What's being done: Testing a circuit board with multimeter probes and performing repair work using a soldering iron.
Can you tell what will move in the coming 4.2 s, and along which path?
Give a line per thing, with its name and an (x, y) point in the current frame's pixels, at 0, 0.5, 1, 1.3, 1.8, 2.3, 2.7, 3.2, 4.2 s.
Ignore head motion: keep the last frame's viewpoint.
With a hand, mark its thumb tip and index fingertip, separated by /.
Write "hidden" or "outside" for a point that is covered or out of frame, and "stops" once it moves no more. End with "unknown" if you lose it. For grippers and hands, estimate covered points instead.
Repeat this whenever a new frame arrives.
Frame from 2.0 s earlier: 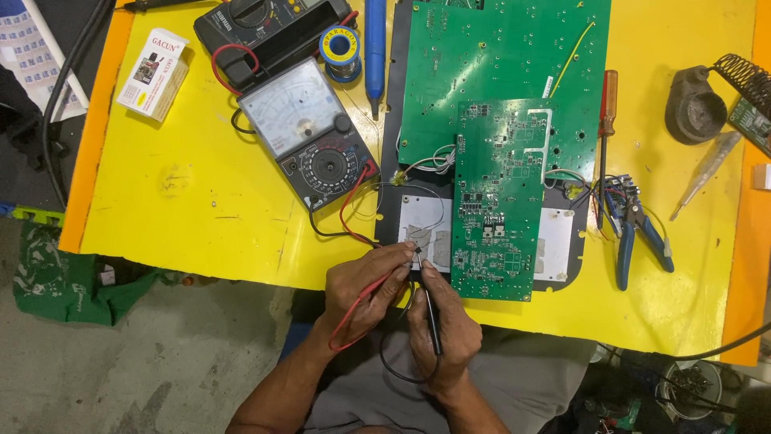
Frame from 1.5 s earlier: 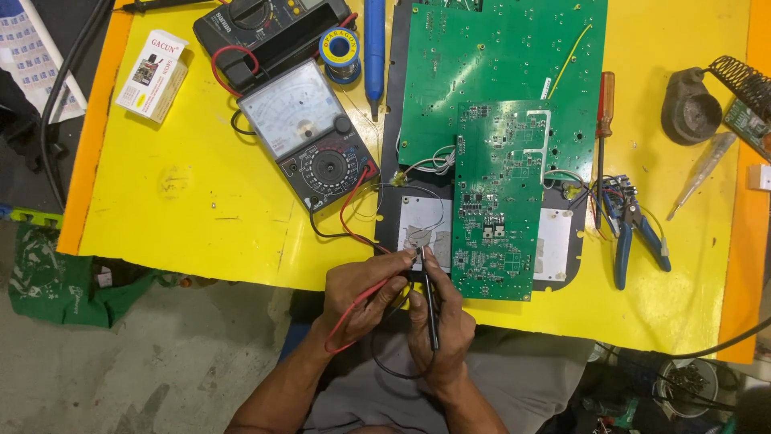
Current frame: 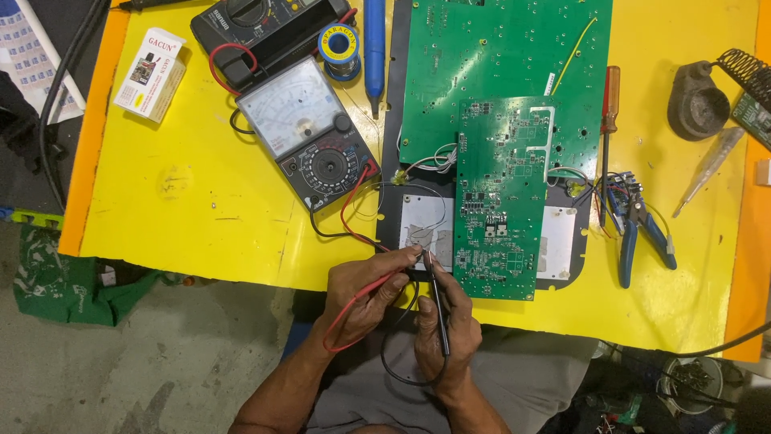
black multimeter probe: (440, 313) (442, 319) (441, 319) (441, 317) (439, 312) (438, 312) (440, 315) (442, 321) (457, 326)
right hand: (424, 302)/(441, 273) (427, 306)/(438, 279) (424, 298)/(435, 277) (423, 297)/(434, 275) (420, 301)/(438, 275) (418, 299)/(438, 274) (420, 304)/(438, 278) (421, 310)/(443, 286) (438, 311)/(446, 294)

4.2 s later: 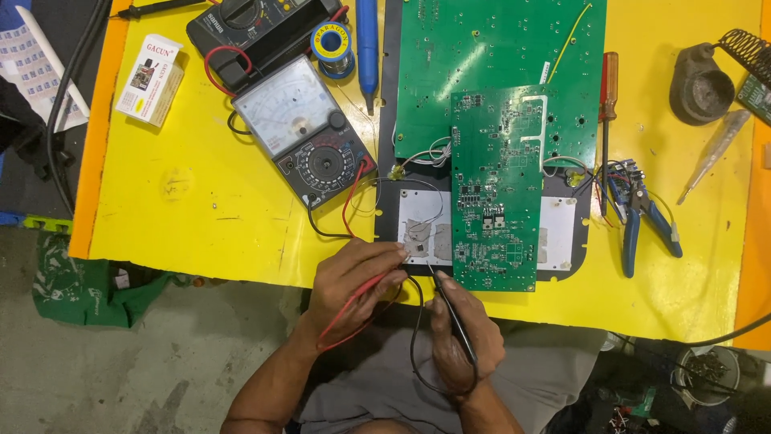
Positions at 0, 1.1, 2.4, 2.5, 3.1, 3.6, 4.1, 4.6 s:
red multimeter probe: (376, 280) (388, 264) (387, 258) (387, 258) (385, 262) stops
left hand: (404, 278)/(404, 257) (414, 266)/(415, 249) (410, 256)/(414, 244) stops
right hand: (436, 304)/(444, 286) (429, 290)/(437, 273) stops

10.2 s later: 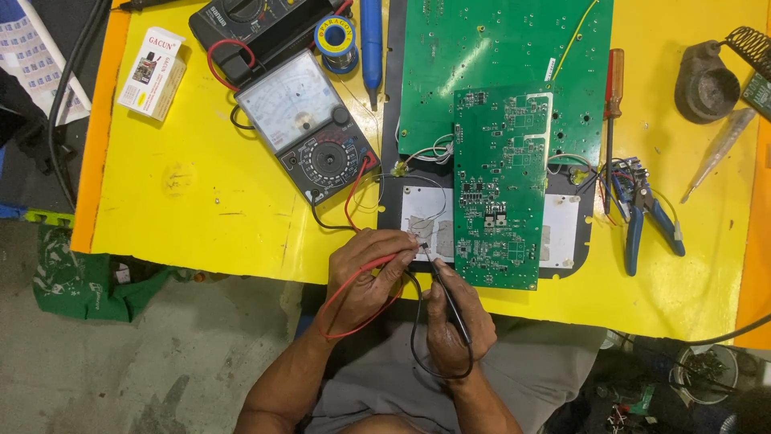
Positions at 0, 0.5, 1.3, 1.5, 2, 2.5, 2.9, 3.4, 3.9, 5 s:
red multimeter probe: (385, 258) (386, 258) (384, 265) (386, 265) (385, 263) (386, 261) (385, 260) (385, 260) (384, 260) (408, 277)
black multimeter probe: (453, 304) (454, 304) (453, 304) (466, 310) (460, 278) (463, 265) (465, 263) (463, 263) (463, 262) (525, 326)
right hand: (435, 288)/(442, 274) (435, 289)/(442, 273) (436, 291)/(443, 275) (451, 298)/(454, 277) (438, 271)/(442, 256) (441, 253)/(443, 246) (440, 251)/(441, 246) (442, 252)/(443, 247) (442, 251)/(442, 246) (508, 317)/(506, 295)

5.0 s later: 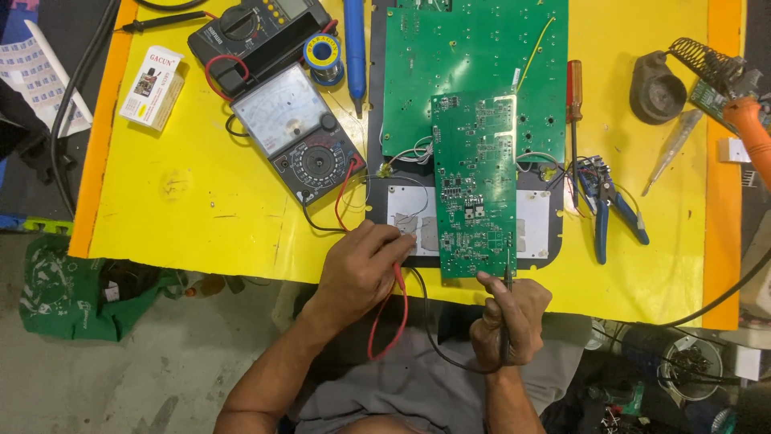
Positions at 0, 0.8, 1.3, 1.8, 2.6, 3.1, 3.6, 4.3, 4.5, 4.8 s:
red multimeter probe: (396, 268) (390, 270) (364, 218) (385, 152) (377, 139) (371, 213) (412, 198) (301, 111) (280, 121) (280, 121)
black multimeter probe: (506, 307) (538, 281) (553, 234) (549, 167) (546, 173) (551, 183) (416, 144) (320, 146) (341, 131) (359, 138)
orange-handled soldering iron: (749, 125) (749, 125) (749, 125) (749, 125) (749, 125) (749, 125) (759, 135) outside (752, 201) (560, 222)
left hand: (405, 248)/(410, 239) (404, 243)/(410, 235) (392, 213)/(395, 200) (411, 136)/(422, 130) (397, 128)/(404, 122) (396, 192)/(404, 156) (429, 177)/(438, 142) (270, 122)/(315, 70) (361, 150)/(352, 148) (417, 196)/(418, 178)
right hand: (490, 301)/(488, 280) (525, 267)/(519, 251) (521, 218)/(546, 190) (525, 152)/(535, 132) (530, 155)/(527, 139) (533, 167)/(542, 138) (483, 193)/(490, 137) outside/(764, 139) (768, 219)/outside (522, 248)/(549, 230)

